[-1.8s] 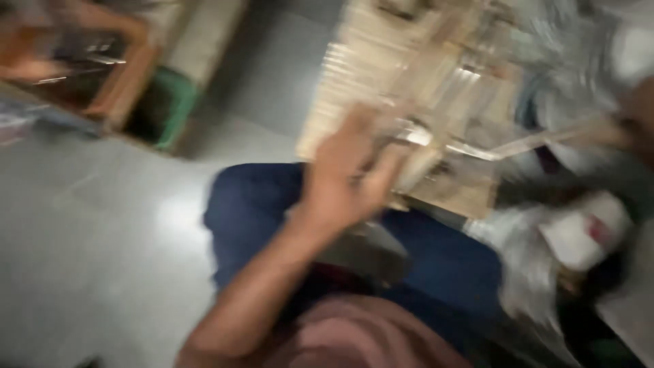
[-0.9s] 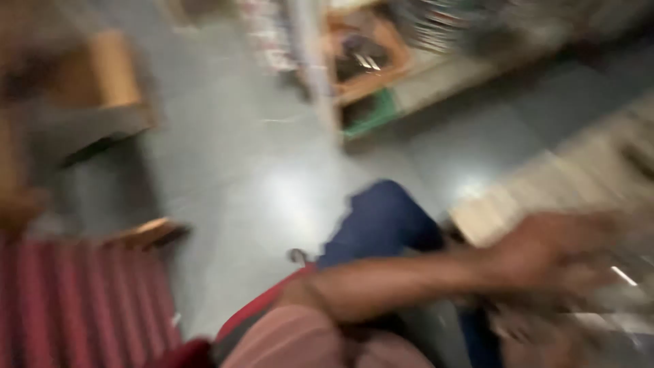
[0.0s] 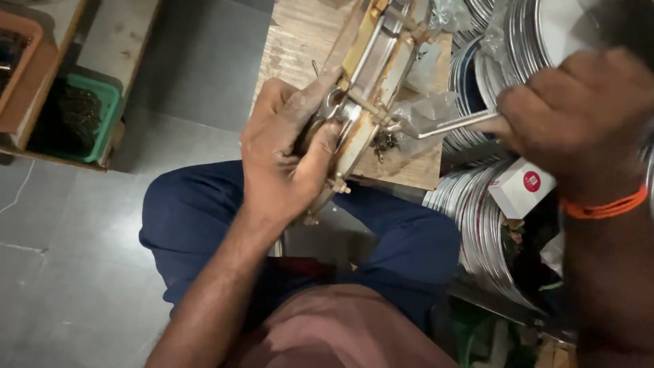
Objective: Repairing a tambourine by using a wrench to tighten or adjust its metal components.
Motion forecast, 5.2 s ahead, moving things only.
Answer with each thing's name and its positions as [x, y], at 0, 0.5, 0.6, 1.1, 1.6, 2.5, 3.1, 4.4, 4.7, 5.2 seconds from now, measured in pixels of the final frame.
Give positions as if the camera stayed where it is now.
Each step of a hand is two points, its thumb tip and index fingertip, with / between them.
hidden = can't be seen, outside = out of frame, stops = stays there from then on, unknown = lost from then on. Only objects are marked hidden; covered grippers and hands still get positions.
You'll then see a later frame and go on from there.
tambourine with yellow rim and bolts: [363, 87] [365, 86] [362, 89] [365, 106] [357, 93] [343, 96] [359, 97] [356, 113] [362, 111] [367, 112]
long offset steel wrench: [460, 123] [475, 116] [459, 117] [384, 178] [394, 119] [445, 123] [477, 121] [456, 180] [477, 138] [457, 123]
short steel ring spanner: [329, 104] [340, 137] [339, 139] [336, 143] [301, 145] [304, 125] [329, 138] [318, 153] [323, 149] [338, 171]
left hand: [330, 130]/[328, 77] [324, 153]/[327, 95] [323, 153]/[327, 96] [330, 161]/[334, 101] [326, 160]/[317, 129] [307, 146]/[298, 88] [324, 160]/[325, 103] [322, 173]/[321, 113] [325, 168]/[328, 108] [319, 182]/[333, 117]
right hand: [475, 127]/[538, 113] [491, 107]/[523, 74] [475, 105]/[494, 82] [380, 188]/[349, 171] [405, 114]/[379, 141] [459, 124]/[524, 107] [524, 109]/[556, 92] [456, 187]/[492, 178] [486, 144]/[564, 126] [450, 111]/[481, 79]

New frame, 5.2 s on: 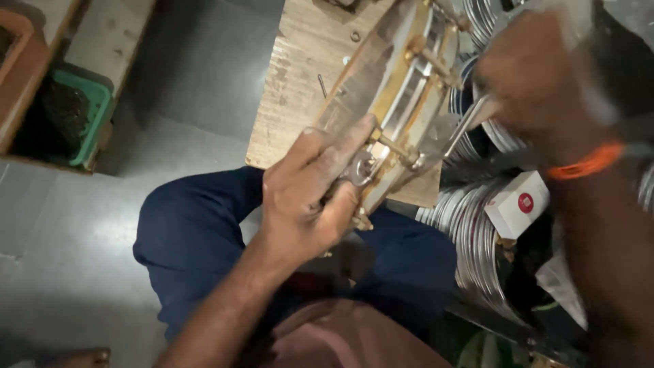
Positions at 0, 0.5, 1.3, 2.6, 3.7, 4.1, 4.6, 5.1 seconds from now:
tambourine with yellow rim and bolts: [390, 112] [381, 115] [401, 120] [370, 117] [395, 124] [384, 124] [393, 131] [398, 119]
long offset steel wrench: [465, 125] [454, 126] [438, 127] [479, 134] [394, 178] [387, 201] [481, 162] [493, 131]
short steel ring spanner: [361, 167] [374, 162] [339, 145] [320, 153] [347, 188] [326, 181] [336, 194] [334, 206]
left hand: [341, 177]/[360, 116] [359, 175]/[349, 125] [356, 166]/[355, 119] [332, 161]/[327, 108] [350, 173]/[355, 125] [352, 169]/[348, 125] [361, 169]/[356, 123] [359, 168]/[359, 117]
right hand: [459, 113]/[488, 85] [401, 167]/[376, 144] [444, 142]/[409, 175] [482, 133]/[552, 116] [394, 177]/[392, 155] [404, 211]/[378, 247] [491, 167]/[540, 163] [526, 108]/[556, 82]

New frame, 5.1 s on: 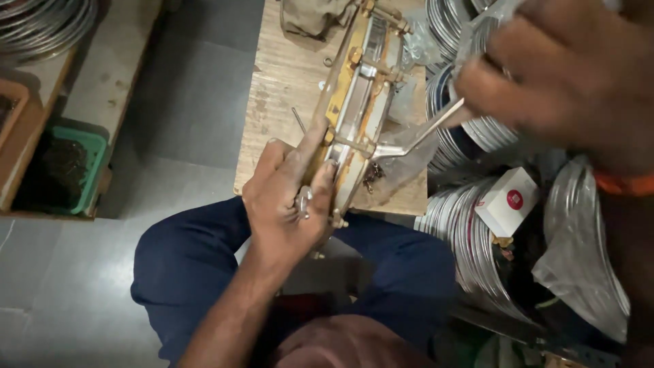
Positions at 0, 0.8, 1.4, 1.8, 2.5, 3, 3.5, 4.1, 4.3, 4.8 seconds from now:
tambourine with yellow rim and bolts: [353, 118] [341, 115] [330, 125] [336, 128] [338, 131] [345, 120] [335, 128] [326, 147] [325, 145] [334, 136]
long offset steel wrench: [439, 121] [372, 172] [365, 142] [380, 107] [436, 162] [430, 137] [366, 167] [401, 189] [421, 180] [426, 140]
short steel ring spanner: [304, 201] [283, 214] [285, 223] [298, 170] [286, 197] [295, 198] [279, 206] [285, 205] [278, 205] [285, 211]
left hand: [324, 165]/[316, 119] [306, 167]/[295, 126] [308, 193]/[293, 154] [318, 156]/[302, 114] [311, 168]/[297, 127] [319, 166]/[305, 125] [302, 175]/[292, 136] [303, 178]/[289, 134] [302, 179]/[290, 134] [312, 178]/[296, 135]
right hand: [464, 97]/[484, 71] [359, 182]/[348, 169] [371, 147]/[363, 174] [386, 118]/[371, 155] [454, 146]/[480, 147] [478, 98]/[476, 85] [359, 165]/[366, 175] [398, 209]/[391, 224] [421, 173]/[452, 176] [460, 97]/[481, 79]

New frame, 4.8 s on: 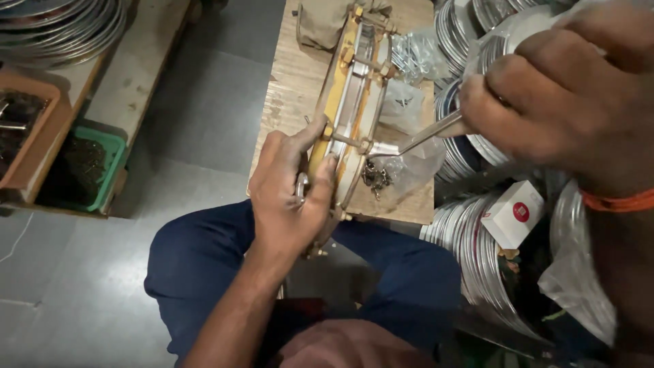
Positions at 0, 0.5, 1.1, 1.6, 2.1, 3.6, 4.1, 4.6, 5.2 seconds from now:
tambourine with yellow rim and bolts: [350, 123] [353, 100] [359, 110] [344, 120] [350, 108] [365, 131] [353, 116] [362, 110] [381, 121]
long offset steel wrench: [434, 129] [411, 120] [402, 165] [442, 155] [430, 120] [388, 142] [397, 62] [440, 139] [437, 125]
short steel ring spanner: [301, 188] [299, 192] [325, 173] [283, 166] [298, 170] [302, 231] [319, 159] [320, 178] [346, 207]
left hand: [328, 160]/[316, 119] [323, 159]/[313, 121] [345, 154]/[331, 117] [316, 146]/[306, 103] [326, 148]/[319, 106] [320, 204]/[307, 168] [330, 142]/[319, 91] [337, 150]/[329, 101] [355, 166]/[355, 118]
right hand: [467, 90]/[486, 75] [409, 103]/[417, 98] [402, 184]/[375, 196] [455, 146]/[481, 139] [463, 99]/[476, 74] [358, 153]/[356, 169] [381, 80]/[359, 86] [470, 125]/[469, 121] [440, 119]/[461, 87]

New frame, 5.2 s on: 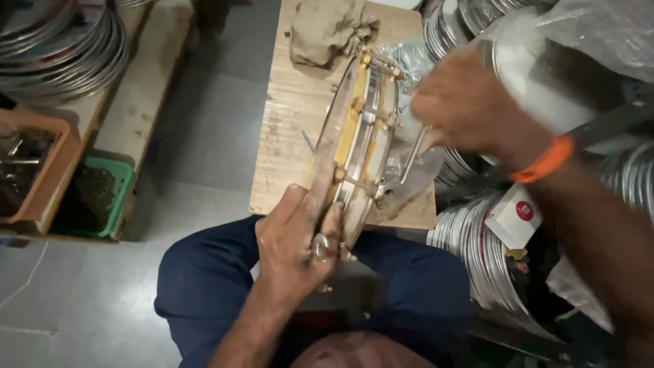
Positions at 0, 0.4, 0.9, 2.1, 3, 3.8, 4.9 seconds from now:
tambourine with yellow rim and bolts: [353, 158] [351, 158] [346, 165] [349, 157] [335, 156] [325, 181] [338, 168]
long offset steel wrench: [414, 153] [371, 208] [389, 216] [436, 171] [372, 209] [411, 171] [406, 156]
short steel ring spanner: [322, 246] [311, 246] [317, 252] [309, 252] [301, 249] [278, 242] [296, 258]
left hand: [331, 203]/[325, 158] [324, 203]/[317, 162] [328, 210]/[317, 169] [325, 215]/[321, 169] [316, 208]/[302, 167] [303, 215]/[290, 167] [312, 219]/[302, 175]
right hand: [414, 148]/[435, 114] [369, 221]/[359, 211] [391, 224]/[370, 224] [468, 134]/[505, 128] [359, 226]/[351, 208] [417, 175]/[398, 201] [406, 139]/[435, 110]

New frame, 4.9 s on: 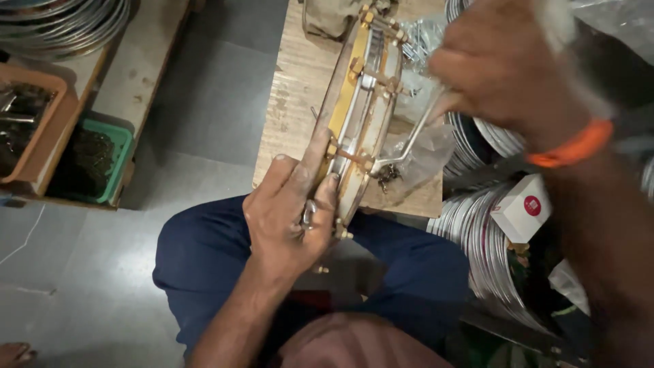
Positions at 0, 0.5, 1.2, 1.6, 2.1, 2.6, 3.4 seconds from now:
tambourine with yellow rim and bolts: [356, 128] [350, 133] [341, 142] [347, 136] [356, 138] [348, 139] [361, 151]
long offset steel wrench: [421, 125] [370, 187] [433, 179] [432, 155] [414, 156] [369, 195] [423, 205]
short steel ring spanner: [309, 214] [303, 221] [286, 209] [292, 214] [298, 232] [288, 228] [299, 260]
left hand: [325, 178]/[320, 131] [321, 181]/[312, 136] [314, 180]/[301, 137] [319, 186]/[308, 141] [318, 193]/[311, 149] [313, 189]/[303, 145] [333, 242]/[306, 194]
right hand: [423, 108]/[454, 79] [368, 200]/[351, 183] [448, 150]/[467, 155] [459, 117]/[478, 107] [417, 158]/[426, 144] [378, 212]/[373, 235] [437, 218]/[413, 222]

